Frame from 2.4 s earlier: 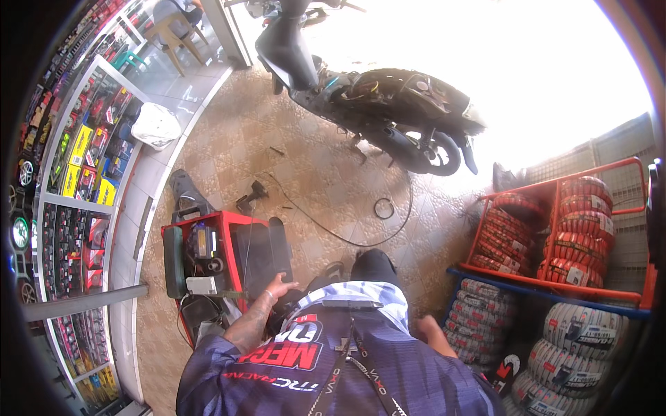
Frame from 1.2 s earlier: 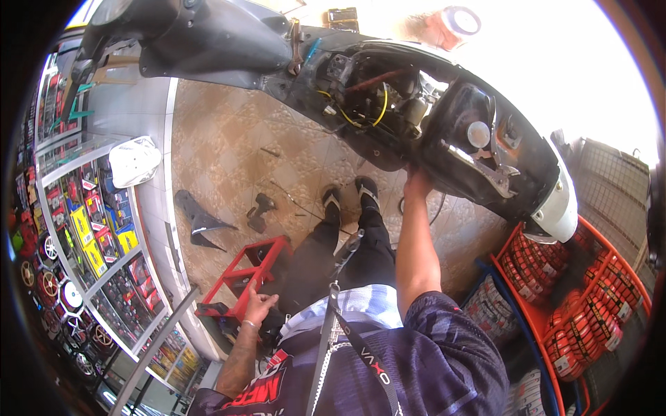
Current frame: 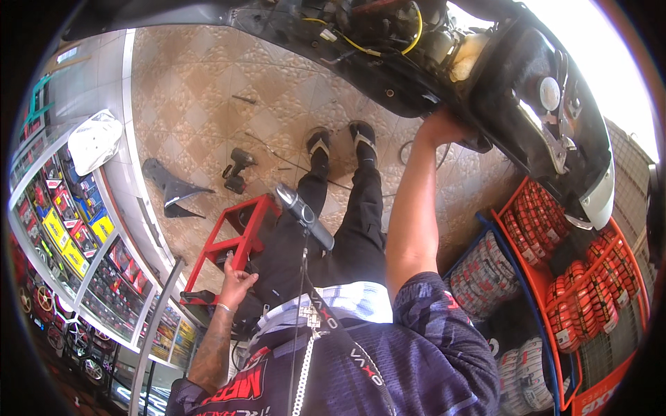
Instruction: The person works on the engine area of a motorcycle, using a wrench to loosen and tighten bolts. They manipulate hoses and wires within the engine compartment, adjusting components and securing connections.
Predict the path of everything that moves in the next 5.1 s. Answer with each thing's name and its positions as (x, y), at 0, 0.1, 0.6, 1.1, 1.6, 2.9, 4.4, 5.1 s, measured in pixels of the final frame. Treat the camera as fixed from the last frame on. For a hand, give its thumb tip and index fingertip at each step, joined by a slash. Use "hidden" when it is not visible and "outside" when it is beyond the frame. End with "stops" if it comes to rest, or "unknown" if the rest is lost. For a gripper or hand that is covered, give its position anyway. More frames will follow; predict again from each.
left hand: (255, 276)/(230, 255) (255, 276)/(230, 255) (254, 276)/(228, 256) (253, 277)/(227, 257) (254, 276)/(229, 255) (257, 275)/(230, 256) (273, 272)/(243, 260) (274, 272)/(243, 259)
right hand: (453, 93)/(468, 97) (448, 96)/(460, 102) (457, 95)/(469, 97) (462, 94)/(473, 95) (459, 90)/(472, 89) (458, 109)/(462, 106) (401, 56)/(404, 48) (388, 42)/(393, 30)

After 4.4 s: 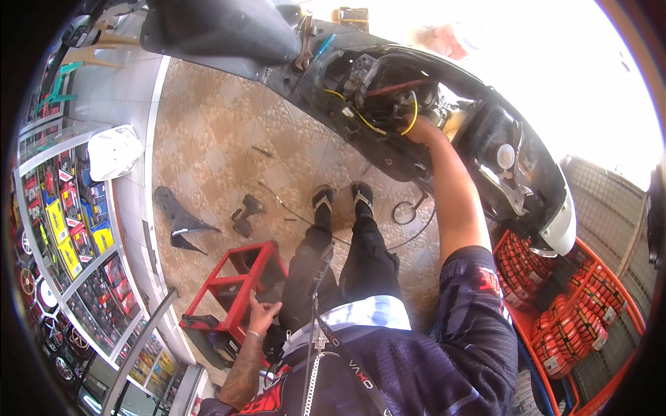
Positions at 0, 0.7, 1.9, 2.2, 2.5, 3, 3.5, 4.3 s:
grey rubber hose with bent end: hidden hidden hidden hidden hidden hidden (391, 102) (418, 105)
left hand: (280, 304)/(251, 292) (280, 304)/(251, 291) (287, 310)/(260, 298) (285, 310)/(260, 299) (284, 308)/(258, 297) (283, 303)/(257, 291) (287, 303)/(259, 292) (290, 292)/(260, 282)
right hand: (399, 130)/(402, 123) (390, 120)/(395, 109) (419, 118)/(411, 107) (419, 129)/(413, 121) (411, 130)/(406, 115) (410, 133)/(411, 131) (404, 125)/(413, 127) (465, 110)/(466, 109)

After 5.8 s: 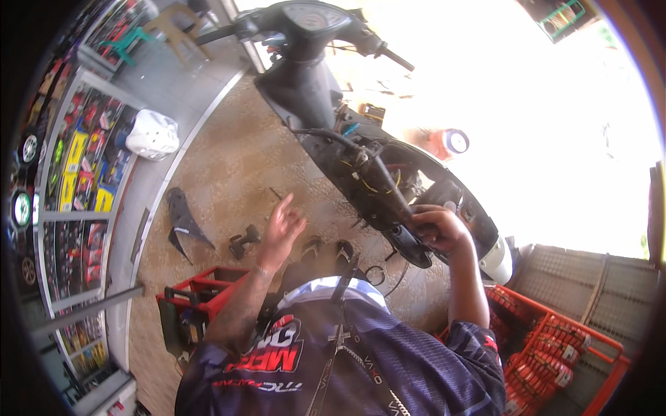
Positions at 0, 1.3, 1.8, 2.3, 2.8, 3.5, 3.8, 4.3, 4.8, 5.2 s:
grey rubber hose with bent end: (368, 158) (297, 194) (370, 263) (423, 307) (413, 304) (406, 302) (405, 304) (411, 305) (406, 312) (401, 315)
left hand: (301, 222)/(290, 196) (257, 228)/(251, 188) (309, 397)/(325, 374) outside outside outside outside outside outside outside
right hand: (416, 217)/(406, 213) (395, 187)/(397, 162) (427, 191)/(450, 167) (461, 210)/(498, 189) (454, 197)/(487, 175) (451, 194)/(482, 171) (451, 198)/(478, 176) (452, 202)/(486, 182) (455, 206)/(486, 187) (455, 210)/(486, 191)

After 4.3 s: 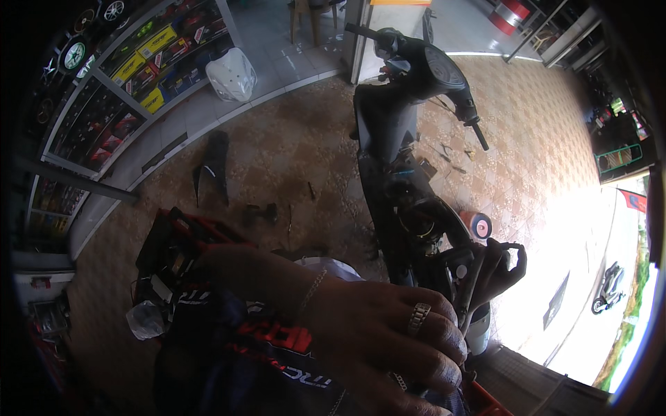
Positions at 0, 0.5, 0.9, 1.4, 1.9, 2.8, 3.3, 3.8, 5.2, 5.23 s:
grey rubber hose with bent end: (467, 291) (463, 295) (460, 296) (455, 297) (443, 298) (418, 300) (421, 287) (451, 285) (467, 297) (467, 296)
left hand: outside outside outside (384, 415)/(422, 413) (363, 409)/(398, 407) (305, 398)/(330, 406) (288, 400)/(319, 411) outside outside outside
right hand: (492, 248)/(518, 245) (495, 251)/(517, 248) (494, 254)/(516, 251) (491, 256)/(518, 254) (482, 261)/(510, 259) (468, 266)/(497, 267) (479, 246)/(514, 248) (501, 239)/(537, 242) (504, 239)/(527, 234) (505, 239)/(527, 235)

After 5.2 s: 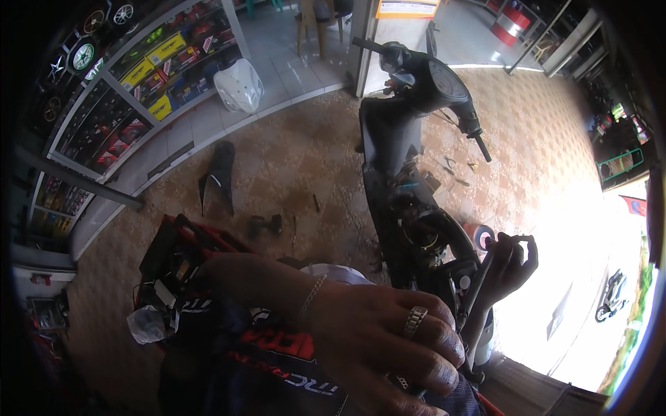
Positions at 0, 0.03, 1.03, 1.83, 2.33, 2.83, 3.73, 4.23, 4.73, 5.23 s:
grey rubber hose with bent end: (471, 293) (472, 293) (474, 285) (451, 295) (426, 283) (415, 275) (413, 269) (399, 264) (366, 238) (388, 247)
left hand: outside/(438, 415) outside/(438, 415) (424, 400)/(457, 394) (373, 388)/(403, 392) (307, 372)/(340, 377) (286, 364)/(320, 366) (291, 354)/(324, 354) (296, 311)/(327, 311) (370, 214)/(379, 218) (396, 213)/(400, 217)
right hand: (506, 242)/(528, 236) (507, 242)/(528, 237) (510, 235)/(541, 238) (494, 264)/(518, 261) (478, 259)/(506, 254) (471, 250)/(501, 246) (471, 245)/(503, 243) (449, 240)/(483, 236) (386, 272)/(386, 272) (395, 281)/(405, 280)

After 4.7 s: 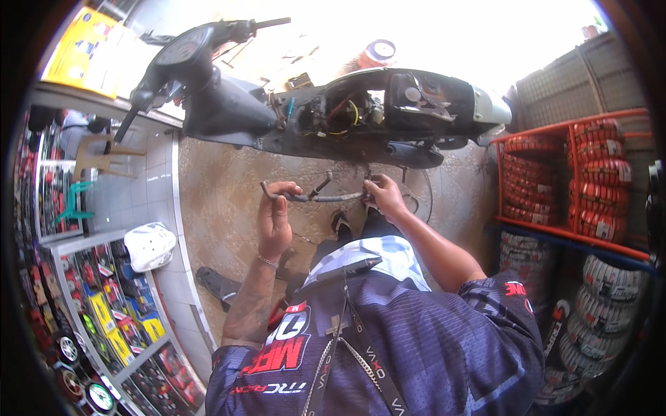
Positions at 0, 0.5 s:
grey rubber hose with bent end: (315, 198) (338, 171)
left hand: (281, 198)/(291, 187) (300, 155)/(308, 149)
right hand: (365, 181)/(366, 179) (380, 172)/(385, 159)

